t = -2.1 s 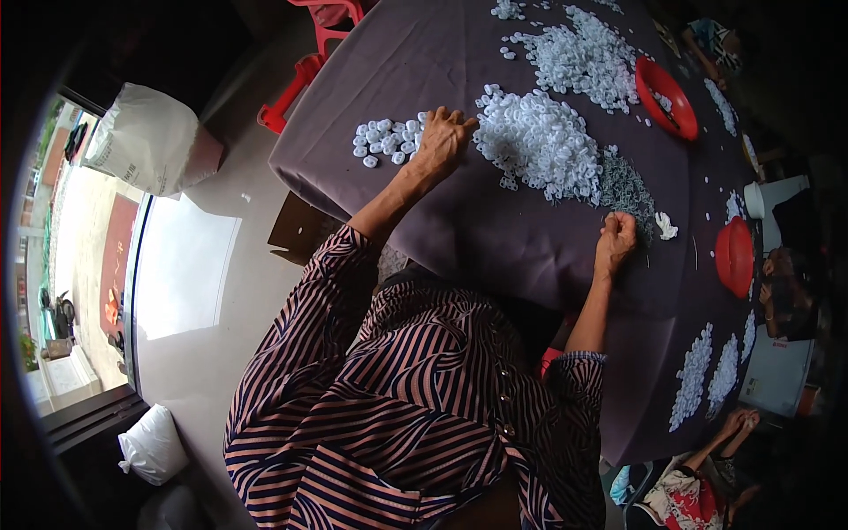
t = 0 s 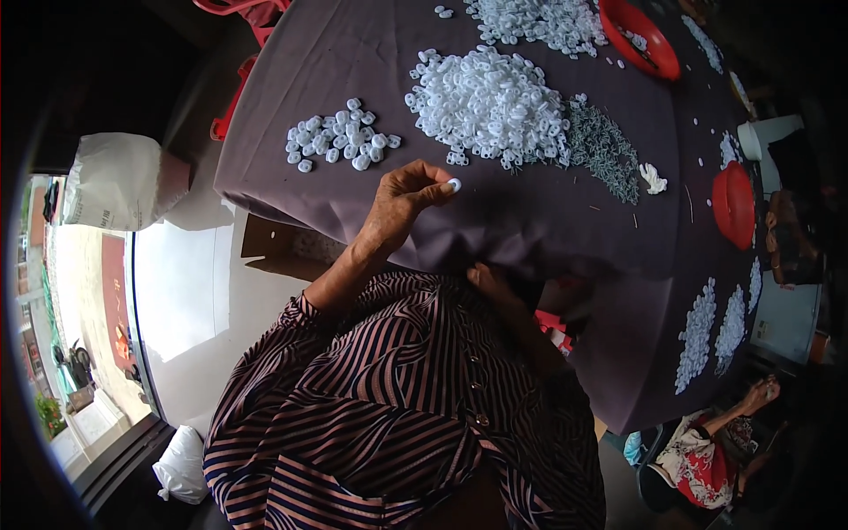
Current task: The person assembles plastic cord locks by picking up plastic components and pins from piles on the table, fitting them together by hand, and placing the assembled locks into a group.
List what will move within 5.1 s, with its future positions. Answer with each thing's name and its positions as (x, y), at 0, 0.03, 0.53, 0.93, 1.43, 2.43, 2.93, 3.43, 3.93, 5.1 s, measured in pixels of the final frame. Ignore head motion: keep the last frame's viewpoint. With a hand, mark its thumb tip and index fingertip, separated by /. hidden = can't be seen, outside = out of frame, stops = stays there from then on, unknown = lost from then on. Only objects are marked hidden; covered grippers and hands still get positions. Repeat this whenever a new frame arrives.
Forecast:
white plastic cord lock shell: (454, 184) (455, 185) (458, 180) (461, 177) (455, 164) stops
white plastic cord lock plunger: hidden hidden hidden hidden hidden hidden hidden hidden (589, 131) (585, 165)
thin metal spring pin: hidden hidden hidden hidden hidden hidden (595, 142) (629, 160) hidden (593, 168)
right hand: (487, 283)/(488, 282) (489, 282)/(490, 282) (493, 278)/(497, 280) (486, 266)/(490, 270) (504, 152)/(508, 151) (559, 148)/(556, 152) (610, 156)/(597, 172) (639, 174)/(632, 178) (635, 186)/(638, 181) (608, 183)/(603, 183)

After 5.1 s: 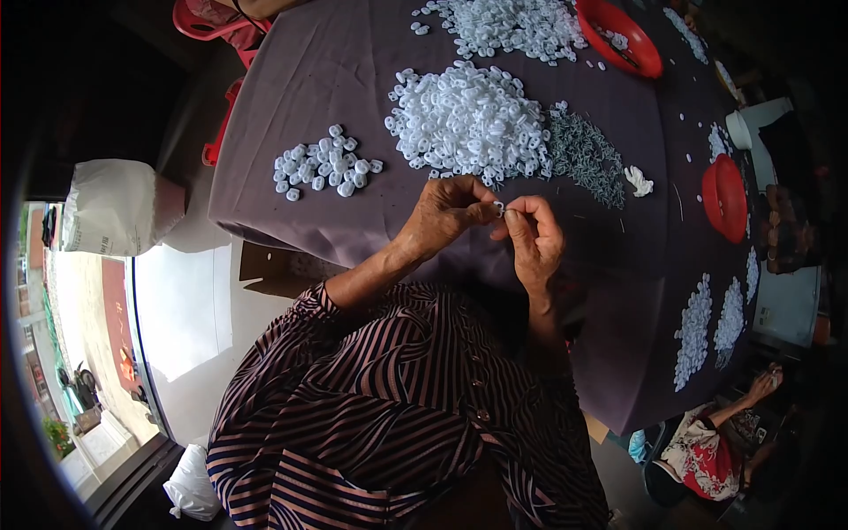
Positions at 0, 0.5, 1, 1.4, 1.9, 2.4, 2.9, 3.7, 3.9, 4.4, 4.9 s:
white plastic cord lock plunger: (498, 208) (463, 192) (450, 187) (445, 191) (444, 193) (442, 193) (440, 188) (429, 194) (433, 190) (446, 186) (436, 184)
thin metal spring pin: (506, 211) (468, 192) (454, 186) (449, 189) (446, 194) (442, 195) (441, 190) hidden hidden hidden hidden
left hand: (502, 217)/(503, 213) (466, 200)/(467, 199) (453, 196)/(454, 194) (449, 199)/(448, 198) (447, 201)/(448, 201) (441, 201)/(443, 202) (440, 196)/(442, 197) (434, 202)/(434, 203) (437, 197)/(437, 198) (450, 195)/(450, 195) (440, 192)/(440, 194)
right hand: (521, 225)/(519, 223) (486, 205)/(486, 205) (470, 198)/(470, 202) (462, 201)/(463, 205) (460, 203)/(458, 209) (457, 202)/(454, 208) (457, 197)/(455, 200) (446, 205)/(449, 209) (451, 207)/(452, 208) (462, 203)/(463, 202) (455, 204)/(456, 202)

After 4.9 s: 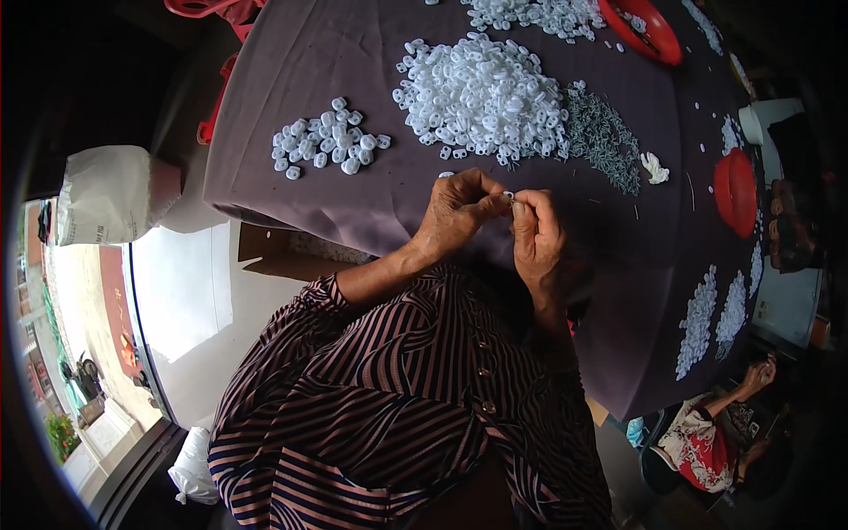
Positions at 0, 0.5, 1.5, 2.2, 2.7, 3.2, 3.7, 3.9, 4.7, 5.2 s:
white plastic cord lock shell: (445, 174) (445, 174) (445, 174) (471, 174) (517, 185) (527, 184) (515, 176) (510, 172) (505, 183) (499, 190)
white plastic cord lock plunger: (507, 195) (500, 198) (384, 166) (402, 166) (492, 174) (529, 176) (522, 164) (519, 159) (536, 176) (533, 181)
thin metal spring pin: hidden hidden (393, 168) (412, 166) (502, 176) hidden hidden hidden (528, 175) (521, 182)
left hand: (513, 205)/(512, 207) (508, 207)/(502, 210) (393, 178)/(396, 179) (408, 175)/(411, 173) (500, 186)/(499, 182) (531, 186)/(533, 182) (524, 169)/(526, 167) (518, 164)/(521, 161) (509, 178)/(510, 166) (508, 191)/(510, 179)
right hand: (527, 219)/(528, 217) (518, 217)/(520, 217) (482, 206)/(479, 200) (462, 180)/(464, 175) (534, 197)/(533, 186) (550, 196)/(553, 185) (529, 185)/(540, 172) (524, 182)/(534, 172) (549, 194)/(549, 181) (547, 197)/(547, 189)

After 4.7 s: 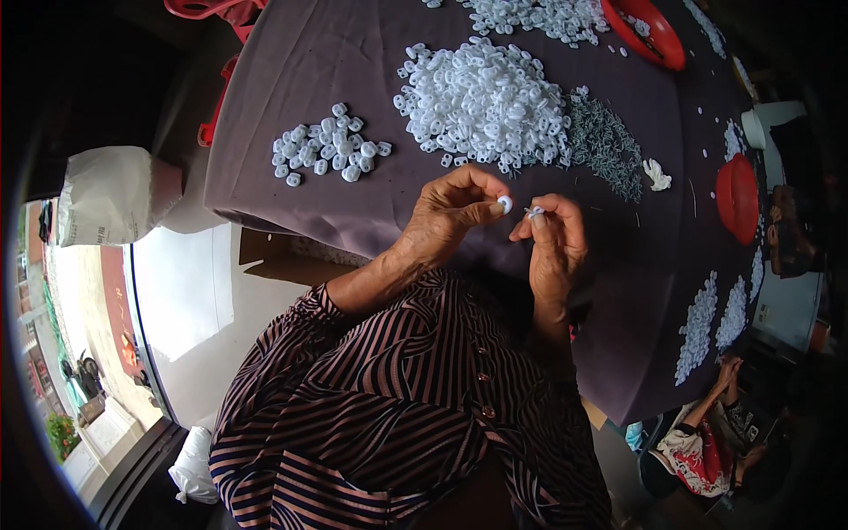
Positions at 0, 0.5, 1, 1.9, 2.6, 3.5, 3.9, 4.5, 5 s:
white plastic cord lock shell: (505, 204) (500, 213) (516, 217) (512, 219) (517, 225) (527, 223) (544, 232) (568, 246) (547, 251)
white plastic cord lock plunger: (535, 212) (532, 217) (537, 215) (524, 217) (526, 221) (555, 214) (579, 217) (581, 230) (561, 232)
thin metal spring pin: (527, 211) (520, 218) (527, 219) hidden hidden (545, 219) (570, 223) hidden hidden
left hand: (508, 215)/(509, 201) (507, 226)/(509, 214) (523, 233)/(528, 219) (521, 236)/(523, 226) (523, 241)/(526, 233) (532, 235)/(530, 232) (572, 235)/(571, 236) (574, 241)/(570, 250) (557, 248)/(553, 257)
right hand: (548, 230)/(549, 217) (545, 234)/(546, 225) (549, 237)/(553, 226) (541, 241)/(542, 229) (545, 246)/(542, 232) (574, 233)/(567, 230) (598, 234)/(592, 235) (596, 248)/(592, 235) (575, 250)/(572, 251)

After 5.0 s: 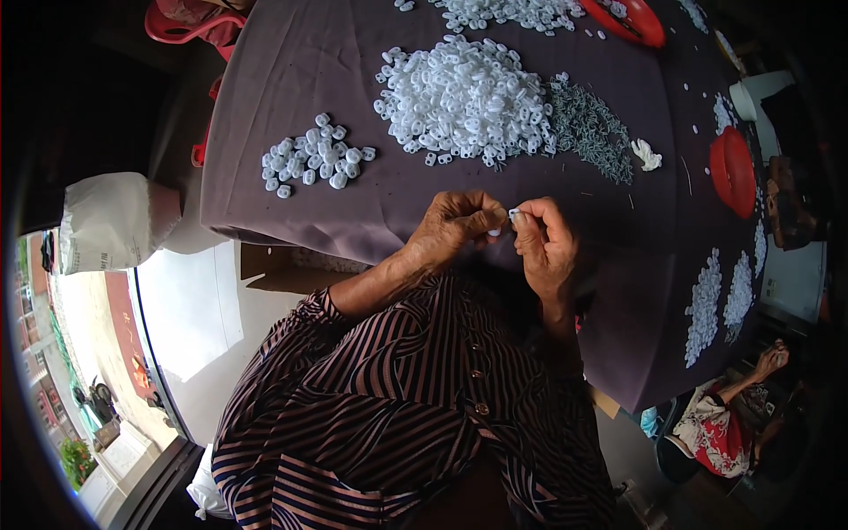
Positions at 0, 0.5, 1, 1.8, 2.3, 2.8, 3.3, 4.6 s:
white plastic cord lock shell: (494, 232) (490, 229) (497, 229) (516, 209) (510, 212) (503, 216) (496, 216) (468, 234)
white plastic cord lock plunger: (514, 213) (509, 209) (514, 211) (540, 204) (526, 207) (511, 211) (503, 212) (474, 225)
left hand: (510, 229)/(509, 238) (506, 226)/(506, 237) (512, 227)/(511, 236) (524, 220)/(524, 209) (530, 230)/(532, 217) (510, 227)/(510, 218) (503, 231)/(504, 222) (468, 225)/(471, 231)
right hand: (530, 229)/(529, 231) (525, 226)/(522, 226) (528, 231)/(529, 231) (554, 221)/(553, 225) (546, 227)/(547, 233) (530, 226)/(529, 230) (519, 232)/(521, 231) (493, 237)/(493, 240)

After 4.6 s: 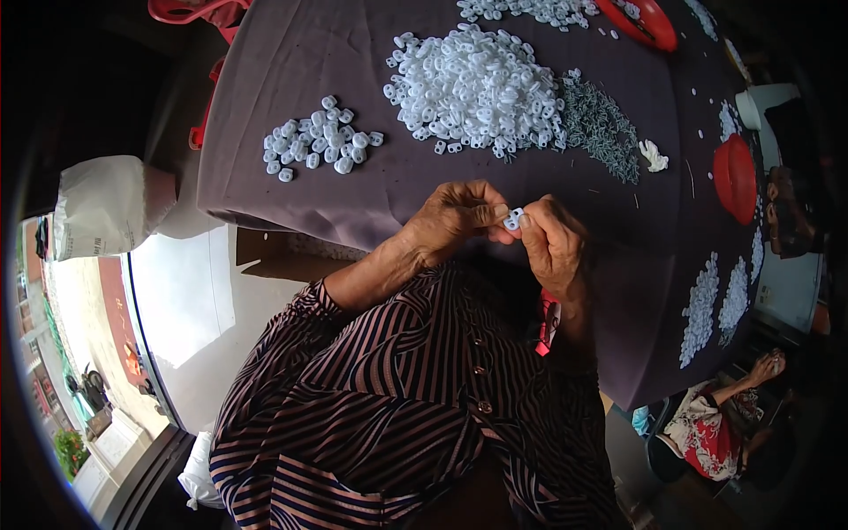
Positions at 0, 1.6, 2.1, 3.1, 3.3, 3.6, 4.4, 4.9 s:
white plastic cord lock shell: (511, 223) hidden (521, 204) (501, 219) (506, 213) (508, 219) (523, 217) (526, 212)
white plastic cord lock plunger: (518, 213) hidden (526, 198) (508, 211) (515, 205) (513, 210) (529, 207) (530, 199)
left hand: (513, 213)/(514, 220) (525, 208)/(523, 212) (523, 196)/(520, 205) (506, 213)/(505, 215) (506, 206)/(507, 211) (511, 214)/(510, 216) (521, 212)/(521, 219) (525, 204)/(525, 211)
right hand: (539, 227)/(537, 231) (526, 225)/(539, 218) (524, 222)/(540, 209) (527, 223)/(525, 230) (534, 220)/(531, 227) (533, 222)/(533, 228) (551, 220)/(549, 226) (548, 217)/(551, 214)

